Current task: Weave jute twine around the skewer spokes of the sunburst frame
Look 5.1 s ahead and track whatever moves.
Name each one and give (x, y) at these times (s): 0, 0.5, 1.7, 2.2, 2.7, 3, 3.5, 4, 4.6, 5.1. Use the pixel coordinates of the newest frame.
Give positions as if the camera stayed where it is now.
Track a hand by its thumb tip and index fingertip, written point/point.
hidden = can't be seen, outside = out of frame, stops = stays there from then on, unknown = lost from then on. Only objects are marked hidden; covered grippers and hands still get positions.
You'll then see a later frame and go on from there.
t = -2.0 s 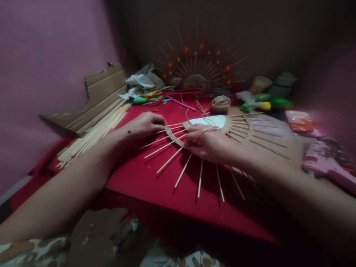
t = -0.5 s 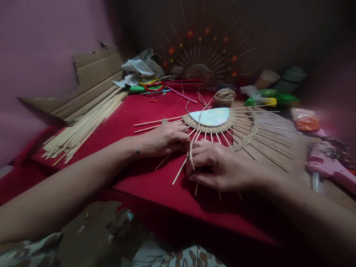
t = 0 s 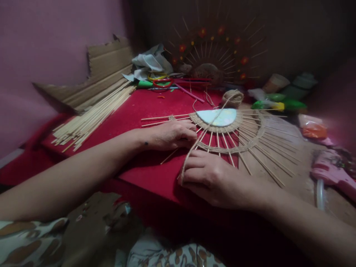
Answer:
jute twine strand: (184, 169) (183, 176) (200, 212) (215, 224) (187, 169) (185, 178) (179, 187) (174, 184) (176, 192) (178, 191)
left hand: (193, 143)/(190, 150) (191, 147)/(187, 154) (189, 148)/(196, 158) (190, 149)/(198, 156) (187, 151)/(201, 145) (188, 149)/(201, 148) (187, 152)/(203, 150) (188, 149)/(198, 158) (189, 150)/(195, 155) (190, 152)/(198, 158)
right hand: (186, 184)/(184, 193) (188, 190)/(189, 201) (212, 257)/(166, 234) (273, 175)/(278, 192) (193, 157)/(187, 158) (187, 169)/(187, 171) (187, 175)/(185, 179) (179, 165)/(183, 171) (182, 203)/(184, 202) (191, 204)/(190, 211)

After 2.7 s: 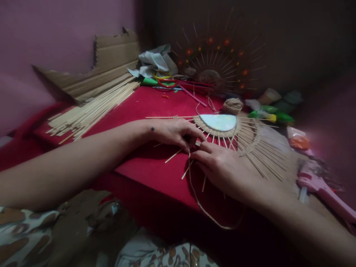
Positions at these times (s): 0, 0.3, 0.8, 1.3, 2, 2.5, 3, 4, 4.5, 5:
jute twine strand: (190, 169) (188, 178) (182, 186) (178, 183) (180, 191) (183, 190) (184, 185) (236, 155) (270, 137) (264, 145)
left hand: (191, 152)/(204, 147) (192, 149)/(204, 150) (191, 152)/(206, 151) (192, 150)/(202, 159) (193, 151)/(198, 156) (194, 153)/(201, 159) (198, 153)/(195, 164) (196, 152)/(196, 159) (196, 144)/(198, 145) (201, 141)/(199, 143)
right hand: (197, 158)/(190, 159) (191, 169)/(190, 171) (191, 174)/(188, 179) (185, 165)/(187, 171) (186, 201)/(188, 201) (197, 202)/(194, 209) (198, 210)/(184, 194) (250, 155)/(238, 157) (282, 130)/(278, 131) (270, 146)/(267, 150)

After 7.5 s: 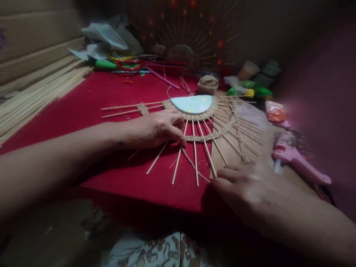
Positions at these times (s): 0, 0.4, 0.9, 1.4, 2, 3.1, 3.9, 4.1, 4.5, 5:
skewer sunburst frame with white half-circle center: (191, 120) (191, 119) (190, 119) (181, 117) (178, 116) (179, 116) (178, 117) stops
jute twine strand: (207, 179) (227, 131) (219, 133) (204, 133) (202, 137) (204, 176) (196, 172) (214, 149) (211, 140) (212, 140)
left hand: (183, 138)/(183, 149) (180, 136)/(185, 146) (181, 137)/(184, 136) (164, 131)/(168, 134) (182, 135)/(185, 135) (182, 133)/(186, 135) (180, 134)/(185, 137) (177, 135)/(183, 137) (172, 137)/(177, 137) (193, 138)/(193, 136)
right hand: (223, 190)/(223, 205) (234, 130)/(233, 136) (226, 132)/(221, 131) (212, 130)/(207, 133) (209, 137)/(204, 139) (217, 194)/(219, 209) (220, 182)/(219, 195) (224, 147)/(222, 154) (218, 139)/(215, 142) (220, 140)/(214, 142)

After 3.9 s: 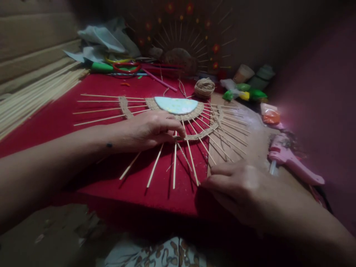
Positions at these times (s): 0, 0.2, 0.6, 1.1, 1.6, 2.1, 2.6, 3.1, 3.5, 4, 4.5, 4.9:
jute twine strand: (194, 176) (211, 152) (208, 143) (210, 143) (224, 159) (224, 174) (229, 126) (213, 130) (214, 125) stops
wooden-handled paintbrush: hidden hidden hidden hidden hidden hidden hidden hidden hidden (54, 63) (74, 40) (142, 53)
left hand: (177, 137)/(182, 140) (175, 139)/(181, 140) (170, 140)/(174, 140) (190, 141)/(191, 139) (192, 135)/(199, 134) (192, 136)/(198, 133) (187, 140)/(199, 138) (190, 137)/(199, 138) (91, 64)/(83, 67) (60, 68)/(57, 75) (49, 45)/(65, 47) (111, 72)/(121, 80)
right hand: (217, 185)/(216, 199) (221, 150)/(219, 157) (215, 142)/(212, 144) (217, 142)/(212, 145) (236, 158)/(230, 164) (235, 179)/(236, 188) (235, 125)/(229, 129) (220, 124)/(217, 129) (218, 123)/(215, 129) stops

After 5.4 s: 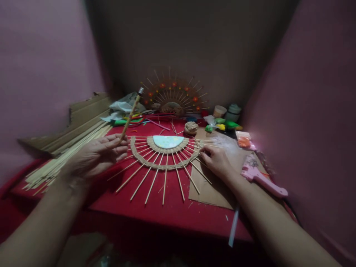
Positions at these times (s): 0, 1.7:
wooden-handled paintbrush: (131, 116) (82, 162)
left hand: (122, 145)/(125, 138) (69, 179)/(64, 182)

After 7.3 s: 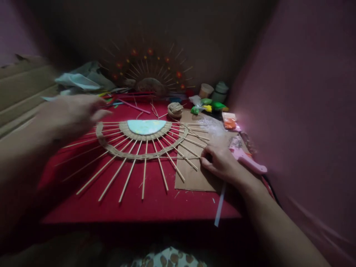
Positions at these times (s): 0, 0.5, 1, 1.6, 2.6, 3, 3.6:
jute twine strand: (198, 158) (195, 160) (200, 163) (206, 158) (194, 141) (194, 143) (196, 142)
left hand: (110, 115)/(108, 112) (174, 157)/(176, 145) (172, 149)/(176, 142) (172, 151)/(175, 142) (164, 158)/(171, 153) (176, 152)/(174, 145) (176, 149)/(178, 144)
right hand: (204, 158)/(203, 160) (201, 160)/(199, 161) (206, 161)/(203, 164) (212, 154)/(209, 159) (198, 140)/(196, 141) (198, 142)/(196, 142) (200, 141)/(198, 143)

